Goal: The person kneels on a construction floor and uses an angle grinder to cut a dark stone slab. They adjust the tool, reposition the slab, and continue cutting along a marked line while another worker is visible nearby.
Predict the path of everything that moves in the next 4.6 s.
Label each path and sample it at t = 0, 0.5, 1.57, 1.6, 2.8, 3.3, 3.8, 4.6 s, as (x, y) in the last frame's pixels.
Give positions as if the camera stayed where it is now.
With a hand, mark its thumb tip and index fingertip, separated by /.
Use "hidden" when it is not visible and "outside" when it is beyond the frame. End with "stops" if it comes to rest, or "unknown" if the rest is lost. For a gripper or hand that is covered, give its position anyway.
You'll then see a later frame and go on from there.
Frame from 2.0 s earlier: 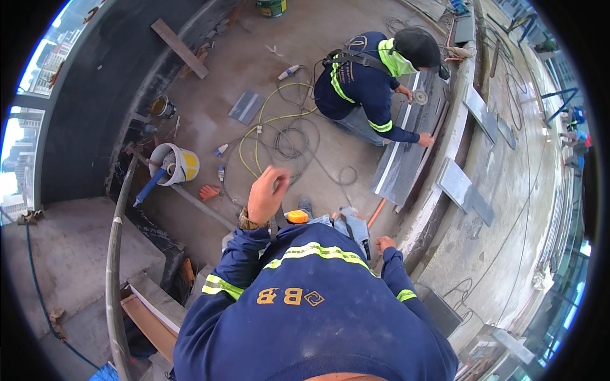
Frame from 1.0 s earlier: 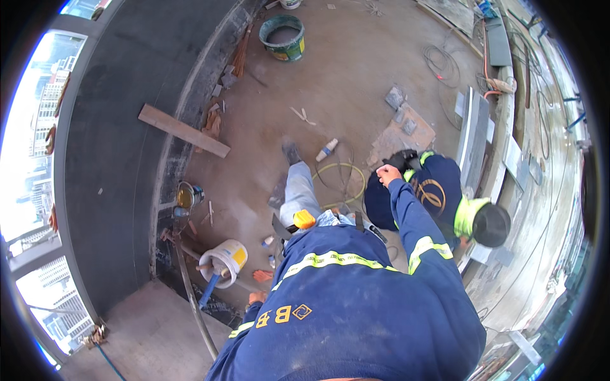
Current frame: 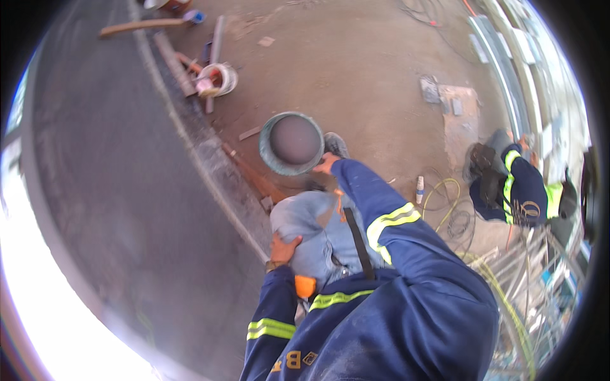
green plastic bucket: (291, 144) (292, 154) (283, 140) (287, 145) (432, 145) (430, 175) (432, 168) (459, 128)
left hand: (302, 239)/(273, 233) (257, 229)/(240, 211) (285, 169)/(284, 164) (289, 170)/(289, 165) (478, 171)/(466, 159) (342, 9)/(333, 4) (425, 66)/(416, 64) (416, 28)/(406, 29)
right hand: (313, 169)/(321, 159) (310, 158)/(327, 158) (347, 243)/(346, 243) (349, 254)/(347, 254) (427, 165)/(427, 166) (442, 184)/(437, 187) (442, 172)/(437, 175) (471, 135)/(469, 139)

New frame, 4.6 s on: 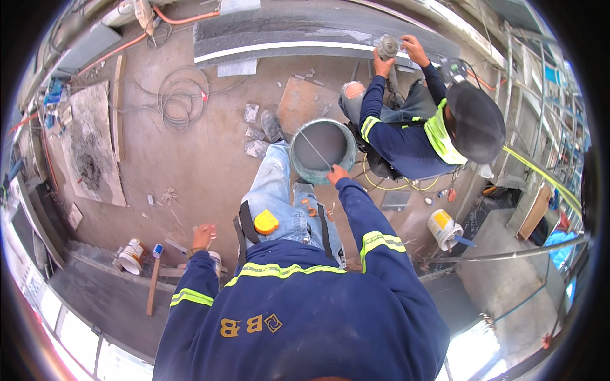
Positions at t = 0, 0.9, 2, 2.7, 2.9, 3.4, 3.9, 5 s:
green plastic bucket: (322, 150) (306, 106) stops
grey angle grinder: (388, 55) (388, 55) (389, 57) (356, 55) (365, 57) (387, 56) (334, 83) (320, 143)
left hand: (213, 225)/(213, 226) (270, 186)/(266, 186) (469, 150)/(454, 149) (404, 74)/(407, 69) (373, 125)/(373, 124) (331, 150)/(329, 149) (348, 97)/(354, 96) (320, 168)/(318, 159)
right hand: (327, 172)/(331, 169) (311, 135)/(312, 129) (386, 80)/(398, 85) (372, 72)/(373, 54) (381, 78)/(380, 65) (401, 81)/(400, 73) (358, 106)/(351, 102) (333, 120)/(336, 115)

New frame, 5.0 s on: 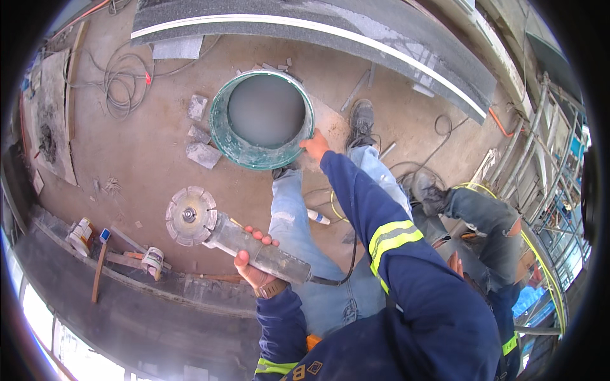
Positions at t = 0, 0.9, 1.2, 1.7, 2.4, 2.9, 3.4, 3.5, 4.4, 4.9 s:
green plastic bucket: (262, 119) (295, 145) (305, 149) (316, 143) (327, 140) stops
grey angle grinder: (234, 238) (252, 237) (268, 221) (296, 215) (349, 160) (304, 108) (156, 184) (152, 188) (152, 184) (135, 148)
left hand: (241, 253)/(247, 228) (265, 258)/(268, 229) (284, 246)/(285, 219) (316, 236)/(310, 211) (365, 170)/(357, 154) (317, 117)/(318, 101) (156, 183)/(169, 164) (151, 188)/(165, 169) (156, 172)/(165, 160) (133, 132)/(143, 129)
right hand: (300, 142)/(307, 133) (328, 173)/(335, 162) (336, 175)/(343, 165) (355, 154)/(358, 143) (435, 241)/(412, 234) (399, 151)/(408, 141) (433, 76)/(442, 83) (436, 63)/(438, 76) (481, 59)/(488, 67) (310, 90)/(279, 52)

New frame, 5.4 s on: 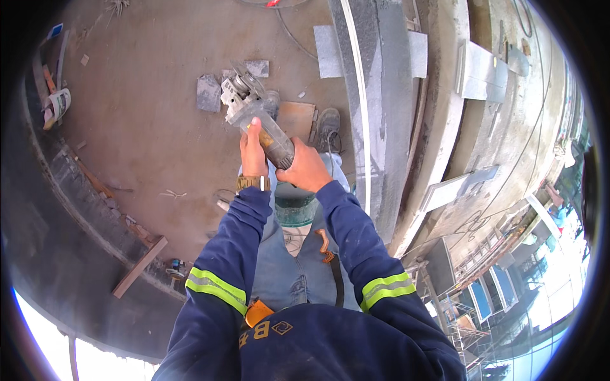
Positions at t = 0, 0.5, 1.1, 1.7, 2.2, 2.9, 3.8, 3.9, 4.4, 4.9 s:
grey angle grinder: (259, 122) (260, 131) (271, 95) (281, 82) (279, 89) (272, 85) (273, 46) (276, 44) (286, 45) (272, 46)
left hand: (253, 120)/(263, 120) (265, 126)/(258, 124) (258, 80)/(265, 79) (278, 73)/(285, 74) (277, 77)/(276, 73) (275, 73)/(280, 70) (313, 135)/(312, 129) (313, 134)/(311, 128) (355, 150)/(353, 144) (333, 138)/(335, 133)
right hand: (278, 172)/(289, 147) (276, 175)/(281, 153) (280, 131)/(291, 116) (286, 123)/(299, 104) (279, 127)/(281, 109) (275, 119)/(276, 98) (275, 72)/(288, 62) (275, 70)/(288, 59) (286, 73)/(298, 60) (276, 71)/(289, 59)

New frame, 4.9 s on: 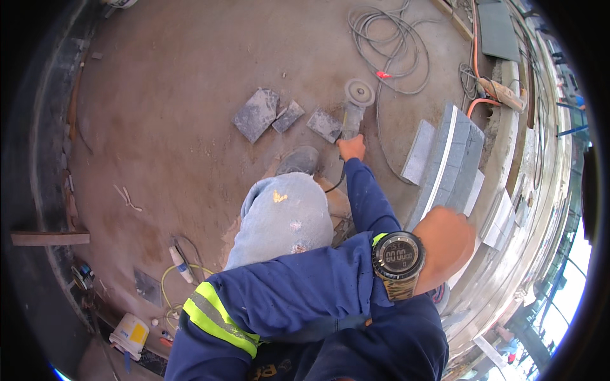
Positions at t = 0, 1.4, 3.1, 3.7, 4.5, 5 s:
grey angle grinder: (354, 114) (369, 112) (457, 141) (476, 132) (456, 114) (450, 112)
left hand: (452, 247)/(452, 242) (484, 257)/(484, 249) (448, 104)/(437, 121) (489, 112)/(475, 109) (468, 104)/(452, 103) (457, 99)/(447, 102)
right hand: (340, 142)/(358, 139) (352, 146)/(369, 142) (440, 179)/(447, 153) (459, 160)/(455, 150) (438, 142)/(448, 142) (435, 137)/(443, 137)

